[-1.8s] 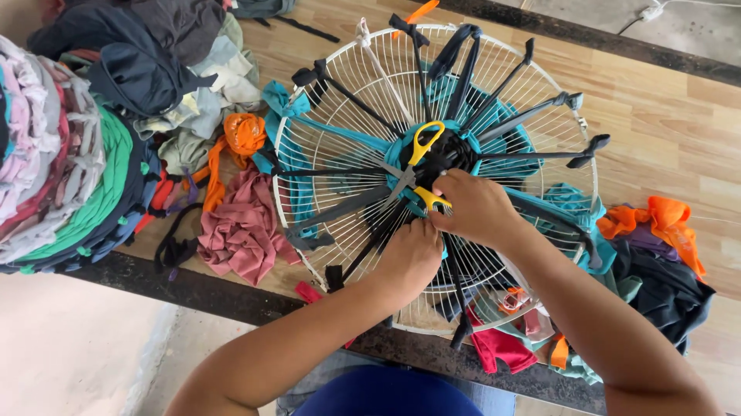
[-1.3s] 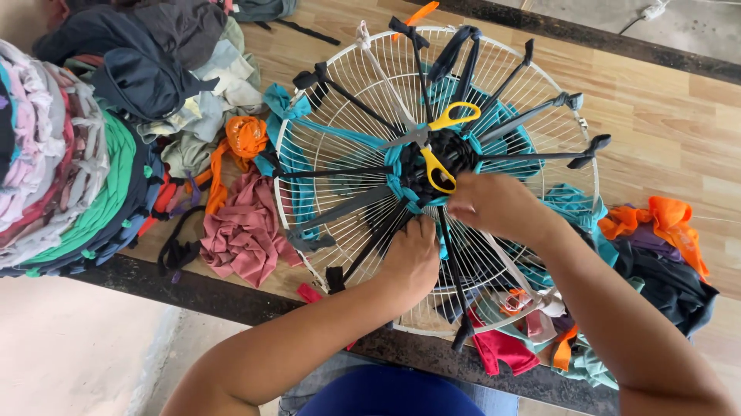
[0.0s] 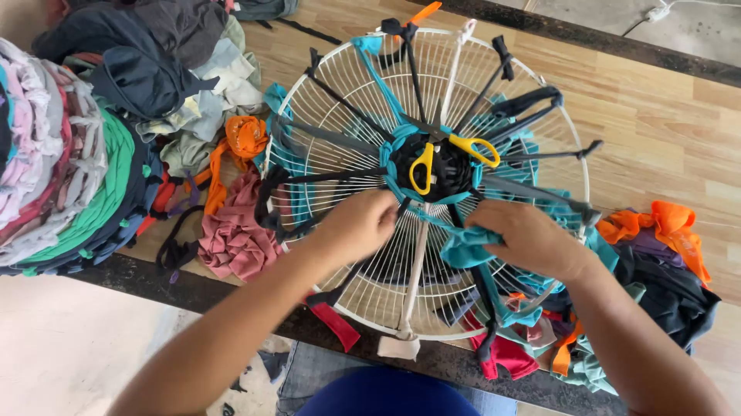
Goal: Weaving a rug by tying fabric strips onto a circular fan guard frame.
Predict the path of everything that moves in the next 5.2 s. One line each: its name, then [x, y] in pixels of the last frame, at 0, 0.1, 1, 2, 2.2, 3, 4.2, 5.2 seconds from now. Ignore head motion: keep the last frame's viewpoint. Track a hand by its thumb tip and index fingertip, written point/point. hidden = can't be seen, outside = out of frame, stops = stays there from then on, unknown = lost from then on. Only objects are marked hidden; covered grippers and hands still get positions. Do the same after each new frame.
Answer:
round white wire fan guard with tied fabric spokes: [430, 171] [431, 168] [429, 167] [429, 170] [432, 171] [417, 175] [411, 184] [426, 174]
teal fabric strip: [468, 245] [466, 244] [459, 272] [433, 231] [463, 220] [462, 211] [467, 270] [464, 283]
left hand: [395, 227]/[394, 217] [432, 247]/[428, 200] [443, 265]/[440, 251] [441, 276]/[437, 268] [427, 290]/[412, 287] [475, 242]/[470, 177] [460, 279]/[465, 254] [366, 242]/[361, 247]
right hand: [486, 248]/[468, 223] [482, 254]/[465, 230] [449, 230]/[431, 208] [465, 252]/[460, 243] [492, 252]/[467, 206] [478, 218]/[475, 192] [458, 263]/[449, 219] [453, 262]/[467, 261]

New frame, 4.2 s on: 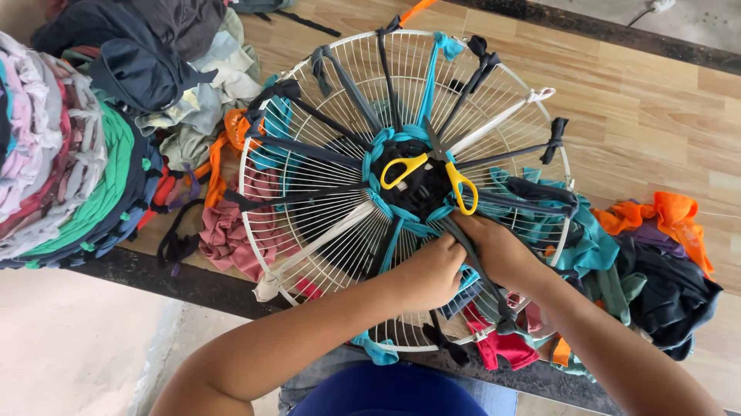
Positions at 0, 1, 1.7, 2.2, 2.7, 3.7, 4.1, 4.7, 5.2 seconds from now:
round white wire fan guard with tied fabric spokes: [410, 183] [424, 173] [430, 170] [431, 174] [432, 175] [430, 174] [425, 179] [419, 168] [418, 168]
yellow-handled scissors: [439, 159] [439, 159] [453, 180] [483, 185] [425, 178] stops
teal fabric strip: [465, 270] [462, 283] [443, 235] [432, 250] [425, 305] [461, 237] [471, 222] [453, 236] [457, 240]
left hand: [458, 279]/[464, 254] [363, 242]/[359, 246] [434, 240]/[435, 218] [410, 254]/[418, 244] [414, 276]/[415, 257] [435, 269]/[436, 224] [433, 291]/[431, 238] [408, 252]/[399, 216] [441, 239]/[450, 216]
right hand: [457, 263]/[448, 219] [452, 262]/[466, 261] [475, 224]/[451, 204] [498, 195]/[490, 173] [453, 195]/[457, 184] [476, 224]/[467, 215] [494, 209]/[483, 205] [474, 227]/[453, 214] [481, 219]/[457, 201]

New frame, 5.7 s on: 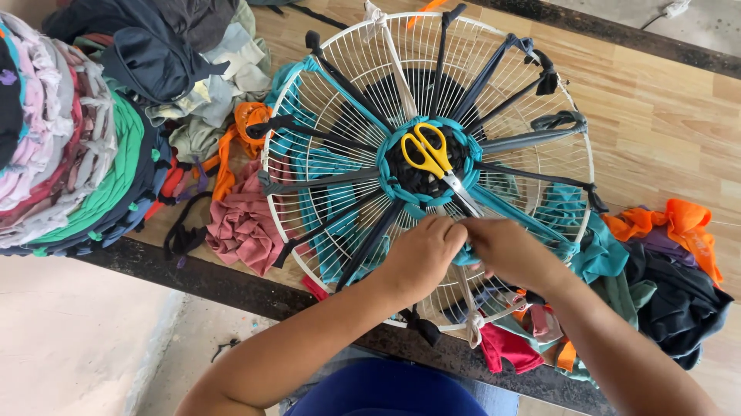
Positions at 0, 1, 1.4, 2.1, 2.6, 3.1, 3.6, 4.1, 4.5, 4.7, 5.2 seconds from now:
round white wire fan guard with tied fabric spokes: [428, 164] [429, 163] [426, 162] [431, 164] [435, 168] [439, 167] [443, 173] [438, 174] [434, 172] [436, 169] [427, 168]
yellow-handled scissors: [442, 170] [442, 170] [442, 170] [442, 170] [447, 161] [433, 120] [421, 135] stops
teal fabric strip: [464, 253] [443, 232] [438, 230] [465, 235] [454, 237] [451, 204] [477, 234] [503, 248] [469, 269] [436, 224] [446, 241]
left hand: [455, 246]/[459, 232] [456, 236]/[458, 217] [447, 245]/[449, 208] [413, 252]/[405, 250] [438, 174]/[459, 172] [431, 126]/[441, 117] [471, 221]/[468, 179] [494, 272]/[506, 217] [461, 269]/[464, 261] [455, 271]/[458, 262] [446, 280]/[452, 277]
right hand: [471, 235]/[455, 224] [453, 253]/[438, 213] [459, 242]/[435, 218] [453, 230]/[476, 219] [457, 227]/[448, 211] [444, 227]/[441, 219] [472, 209]/[466, 219] [525, 199]/[505, 154] [478, 240]/[470, 230] [461, 237]/[446, 218] [456, 219]/[449, 214]

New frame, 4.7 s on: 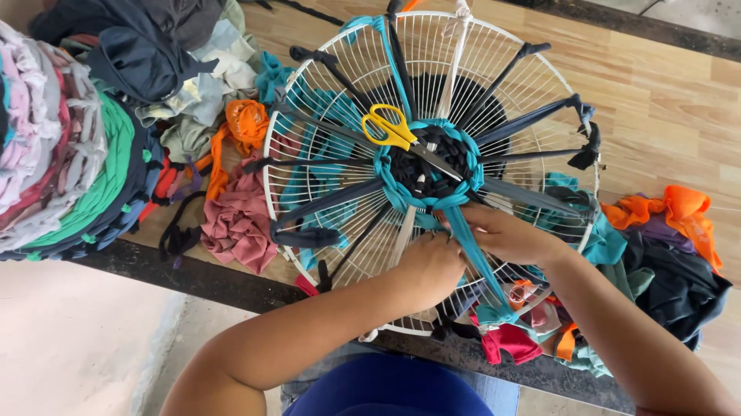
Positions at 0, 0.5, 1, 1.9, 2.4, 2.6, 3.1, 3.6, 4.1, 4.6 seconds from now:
round white wire fan guard with tied fabric spokes: [430, 168] [420, 167] stops
teal fabric strip: [431, 223] [442, 240] [457, 232] [456, 233] [486, 217] [472, 226] [453, 262] [450, 256] [470, 219] [473, 202]
left hand: [452, 269]/[454, 261] [443, 279]/[449, 275] [413, 286]/[429, 252] [441, 257]/[430, 230] [407, 256]/[397, 209] [469, 269]/[451, 192] [440, 267]/[444, 250] [436, 246]/[431, 243] [431, 259]/[444, 236] [421, 264]/[420, 265]
right hand: [457, 236]/[441, 217] [451, 218]/[444, 212] [469, 224]/[460, 223] [463, 238]/[449, 215] [494, 211]/[472, 197] [479, 229]/[463, 202] [468, 252]/[447, 236] [456, 257]/[434, 219] [495, 217]/[494, 210] [456, 209]/[468, 202]

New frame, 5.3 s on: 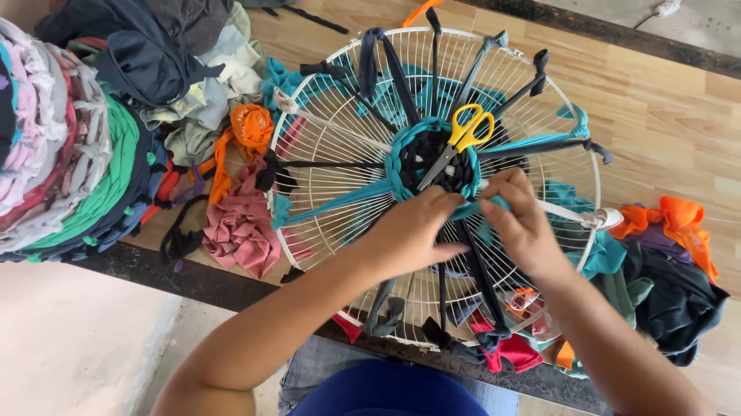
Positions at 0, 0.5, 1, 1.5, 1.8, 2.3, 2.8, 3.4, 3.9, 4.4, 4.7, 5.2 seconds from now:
round white wire fan guard with tied fabric spokes: [434, 172] [438, 174] [433, 174] [430, 178] [419, 183] [416, 163] [412, 163] [418, 166] [423, 157] stops
teal fabric strip: [490, 210] [481, 239] [442, 214] [446, 219] [464, 227] [493, 210] [457, 256] [466, 210] [506, 203] [543, 223] [488, 213] [480, 170]
wide teal fabric strip: [603, 252] [603, 252] [603, 252] [603, 252] [603, 252] [603, 252] [603, 252] [603, 252] [603, 252] [603, 252] [603, 252] [696, 232]
left hand: [462, 251]/[458, 204] [473, 254]/[479, 227] [456, 244]/[476, 190] [429, 269]/[470, 243] [397, 267]/[408, 250] [444, 239]/[426, 187] [438, 251]/[431, 243] [453, 271]/[457, 265] [498, 186]/[492, 178] [548, 237]/[541, 166] [473, 202]/[470, 198] [446, 155]/[445, 162]
right hand: [484, 208]/[485, 204] [491, 241]/[479, 217] [458, 284]/[447, 229] [487, 227]/[481, 216] [473, 235]/[475, 222] [501, 225]/[490, 208] [466, 212]/[451, 207] [466, 218]/[458, 203] [532, 184]/[521, 166] [543, 205]/[530, 195] [595, 227]/[580, 213] [710, 181]/[699, 176]

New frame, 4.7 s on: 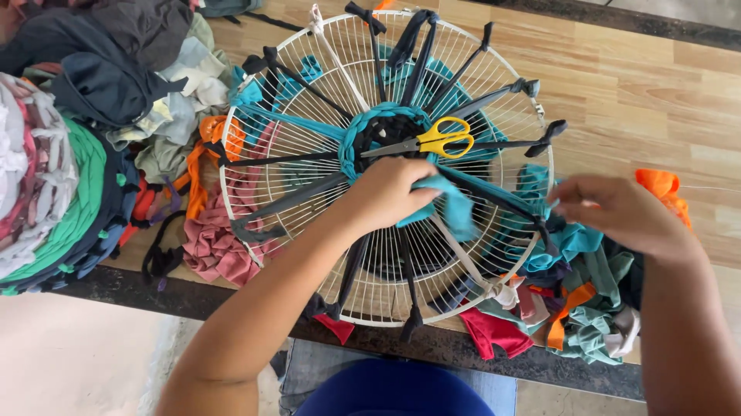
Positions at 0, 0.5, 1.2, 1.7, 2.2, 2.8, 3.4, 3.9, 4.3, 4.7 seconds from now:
teal fabric strip: [452, 205] [438, 162] [374, 195] stops
wide teal fabric strip: [571, 242] [624, 205] [496, 194] [444, 160] [429, 174] [458, 187] [496, 198] [563, 172] [496, 193] [466, 201]
left hand: [440, 195]/[438, 191] [408, 150]/[409, 158] [479, 183]/[478, 174] [407, 131]/[433, 134] [367, 120]/[393, 115] [435, 165]/[443, 173] [491, 244]/[484, 195] [444, 210]/[454, 190] [505, 228]/[498, 158] [456, 210]/[484, 200]
right hand: [562, 208]/[547, 196] [662, 153]/[652, 150] [496, 160]/[495, 144] [470, 210]/[457, 170] [540, 191]/[535, 179] [561, 175]/[546, 161] [517, 218]/[502, 205] [613, 173]/[604, 150] [516, 228]/[499, 185] [492, 207]/[485, 180]

